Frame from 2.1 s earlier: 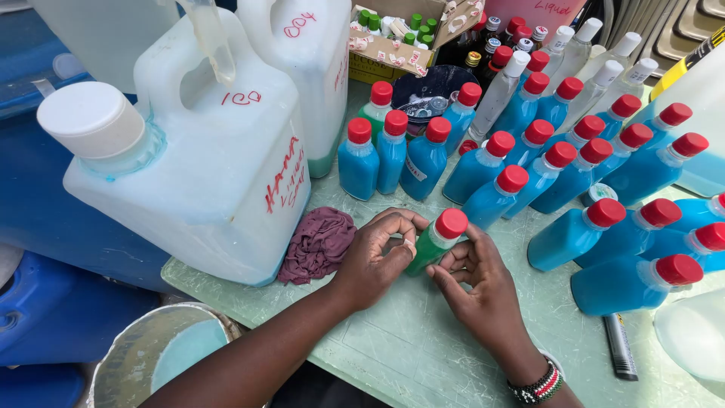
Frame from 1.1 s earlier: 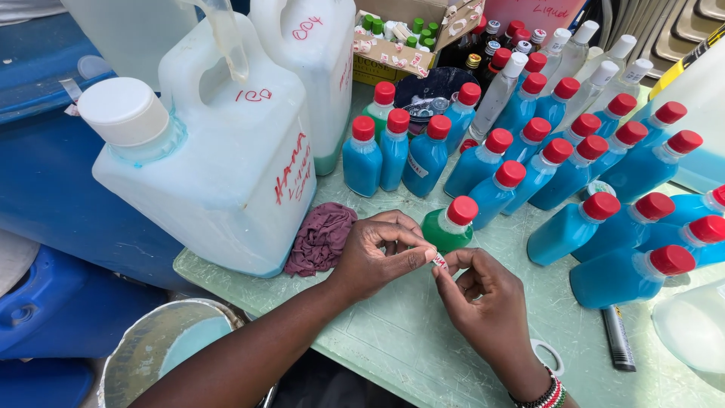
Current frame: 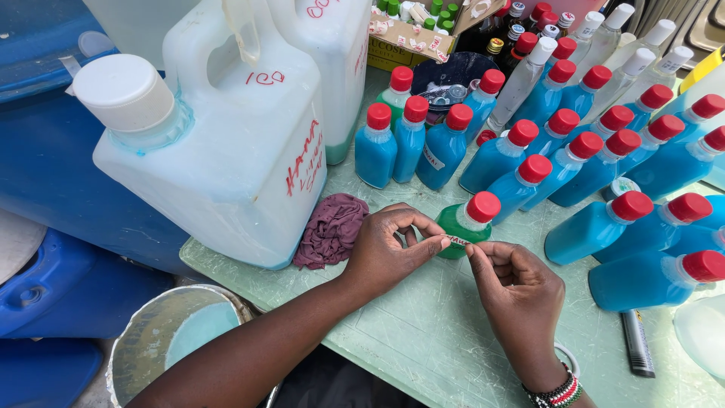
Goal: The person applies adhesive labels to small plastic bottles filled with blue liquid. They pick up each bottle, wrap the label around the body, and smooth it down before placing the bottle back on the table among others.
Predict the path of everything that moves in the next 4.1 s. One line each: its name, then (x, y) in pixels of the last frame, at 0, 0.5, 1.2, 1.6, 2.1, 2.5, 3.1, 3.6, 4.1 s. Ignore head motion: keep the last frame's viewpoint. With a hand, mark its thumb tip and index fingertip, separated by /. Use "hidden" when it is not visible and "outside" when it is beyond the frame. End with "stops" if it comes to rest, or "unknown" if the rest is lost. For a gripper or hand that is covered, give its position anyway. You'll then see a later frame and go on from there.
small green bottle with red cap: (464, 226) (464, 226) (463, 229) (459, 244) (458, 239) (457, 248) (455, 237) (413, 187) (412, 185)
small white label with red writing: (458, 241) (460, 238) (463, 240) (460, 245) (460, 237) (459, 252) (455, 244) (409, 200) (412, 191)
left hand: (447, 241)/(442, 236) (448, 238)/(441, 237) (453, 239)/(454, 205) (454, 245)/(453, 218) (444, 225)/(449, 206) (455, 254)/(453, 221) (454, 246)/(455, 207) (424, 208)/(418, 162) (419, 201)/(410, 140)
right hand: (469, 252)/(473, 247) (469, 249)/(478, 245) (461, 256)/(479, 212) (468, 251)/(475, 231) (486, 244)/(479, 224) (471, 256)/(474, 234) (486, 250)/(482, 217) (505, 248)/(483, 235) (502, 254)/(481, 240)

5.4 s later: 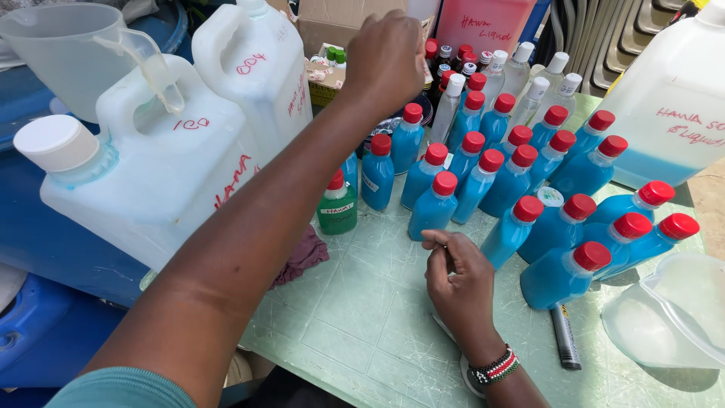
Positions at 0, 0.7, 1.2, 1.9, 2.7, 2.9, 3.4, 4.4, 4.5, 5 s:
small white label with red writing: hidden (461, 229) (462, 237) (433, 234) (431, 225) (435, 228) (433, 231) (430, 238) (431, 235) (430, 230)
left hand: (420, 60)/(417, 56) (429, 213)/(438, 201) (440, 224)/(425, 184) (425, 216)/(428, 191) (422, 214)/(429, 195) (416, 208)/(423, 182) (441, 241)/(429, 234) (414, 231)/(419, 236) (413, 228)/(418, 233) (414, 225)/(418, 229)
right hand: (438, 246)/(422, 236) (467, 229)/(465, 228) (455, 230)/(460, 229) (441, 235)/(440, 232) (434, 227)/(437, 225) (441, 233)/(439, 225) (440, 234)/(440, 230) (439, 240)/(444, 236) (439, 239)/(445, 236) (439, 233)/(444, 234)

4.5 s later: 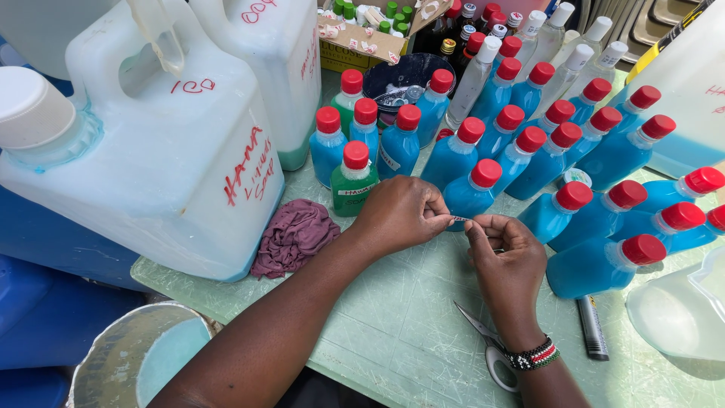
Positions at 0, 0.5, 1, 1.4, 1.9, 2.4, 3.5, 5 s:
left hand: (442, 212)/(447, 217) (444, 208)/(448, 214) (447, 206)/(444, 210) (450, 206)/(441, 209) (447, 210)/(446, 182) (441, 206)/(448, 184) (442, 205)/(447, 182) (371, 47)/(368, 19)
right hand: (469, 224)/(475, 221) (470, 218)/(474, 218) (470, 216)/(474, 215) (471, 214)/(479, 214) (484, 218)/(497, 193) (465, 222)/(496, 191) (479, 220)/(494, 191) (478, 227)/(501, 191)

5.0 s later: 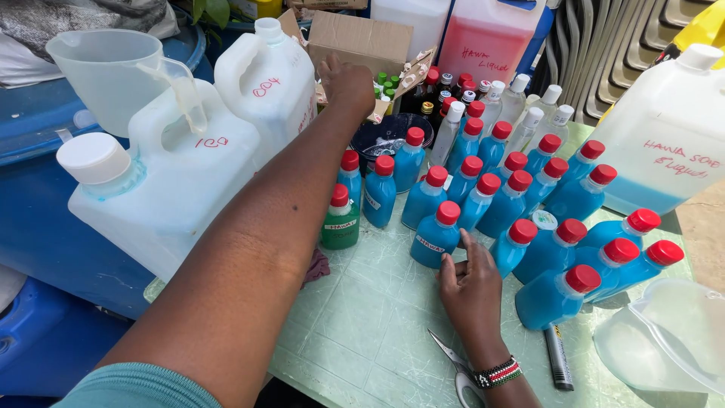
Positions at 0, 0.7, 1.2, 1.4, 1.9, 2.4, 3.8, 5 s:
small blue bottle with red cap: (436, 237) (438, 232) (438, 232) (438, 232) (438, 232) (430, 232) (447, 224) (443, 217)
small blue bottle with red cap: (510, 247) (510, 247) (510, 247) (510, 247) (510, 247) (495, 257) (438, 264) (440, 252)
small white label with red writing: hidden (478, 188) (450, 245) (449, 248) (521, 257) (530, 245) (499, 245) (478, 244)
left hand: (360, 110)/(358, 89) (481, 186)/(470, 197) (444, 240)/(451, 255) (443, 242)/(446, 255) (441, 235)/(431, 239) (438, 242)/(422, 223) (433, 234)/(428, 208) (447, 252)/(439, 241)
right hand: (443, 258)/(463, 227) (469, 249)/(496, 233) (442, 259)/(458, 241) (441, 255)/(449, 242) (514, 243)/(511, 245) (487, 244)/(527, 243) (443, 263)/(478, 245) (463, 244)/(476, 232)

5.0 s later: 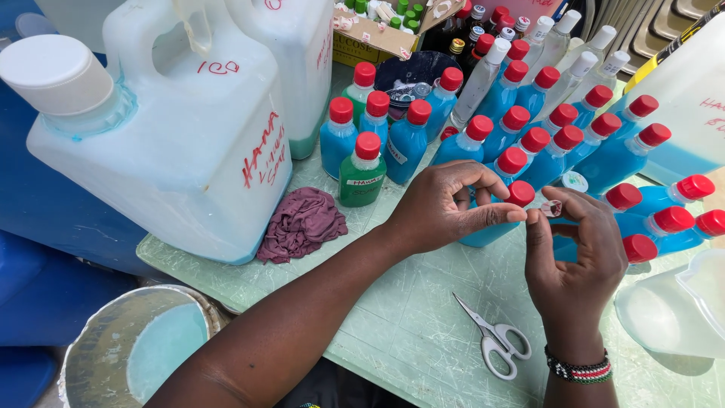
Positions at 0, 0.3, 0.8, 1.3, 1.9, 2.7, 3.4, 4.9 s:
small white label with red writing: (551, 209) (525, 208) (519, 211) (509, 220) (543, 232) (509, 229) (490, 234) (492, 227)
left hand: (518, 218)/(501, 204) (519, 212)/(518, 209) (514, 206)/(507, 215) (506, 218)/(497, 230) (517, 249)/(513, 247) (505, 229)/(496, 229) (486, 234)/(475, 233) (493, 226)/(471, 223)
right hand: (531, 208)/(548, 195) (516, 212)/(522, 194) (506, 219)/(526, 208) (516, 219)/(517, 214) (550, 223)/(544, 216) (509, 237)/(521, 224) (494, 238)/(516, 243) (497, 230)/(535, 208)

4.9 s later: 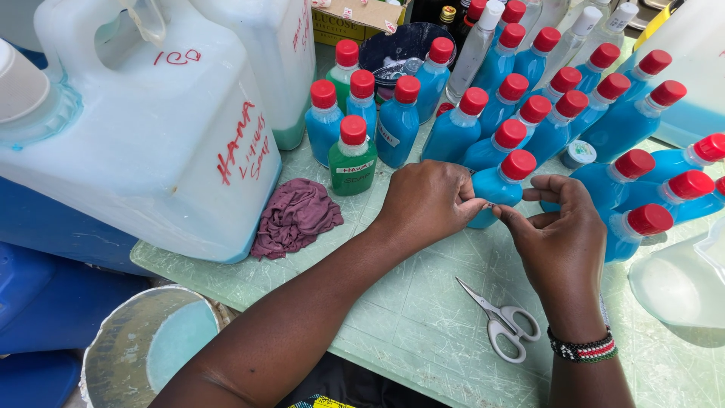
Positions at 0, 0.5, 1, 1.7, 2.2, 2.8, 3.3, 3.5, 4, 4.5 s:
small blue bottle with red cap: (496, 189) (491, 198) (492, 199) (491, 200) (488, 202) (494, 208) (484, 160) (428, 154) stops
small white label with red writing: (489, 206) (487, 209) (488, 208) (490, 211) (488, 209) (510, 213) (521, 176) (519, 173) hidden hidden
left hand: (491, 206)/(467, 204) (480, 206)/(480, 178) (474, 199)/(484, 183) (483, 210)/(487, 187) (474, 199)/(479, 196) (474, 200)/(486, 178) (478, 226)/(482, 215) (482, 236)/(484, 224) (486, 248)/(488, 239) (487, 243)/(488, 235)
right hand: (495, 209)/(535, 183) (499, 217)/(514, 178) (512, 216)/(521, 179) (500, 219)/(506, 184) (534, 207)/(517, 175) (535, 189)/(562, 158) (545, 150)/(569, 120) (556, 121)/(592, 102) (396, 30)/(383, 9) (404, 20)/(402, 8)

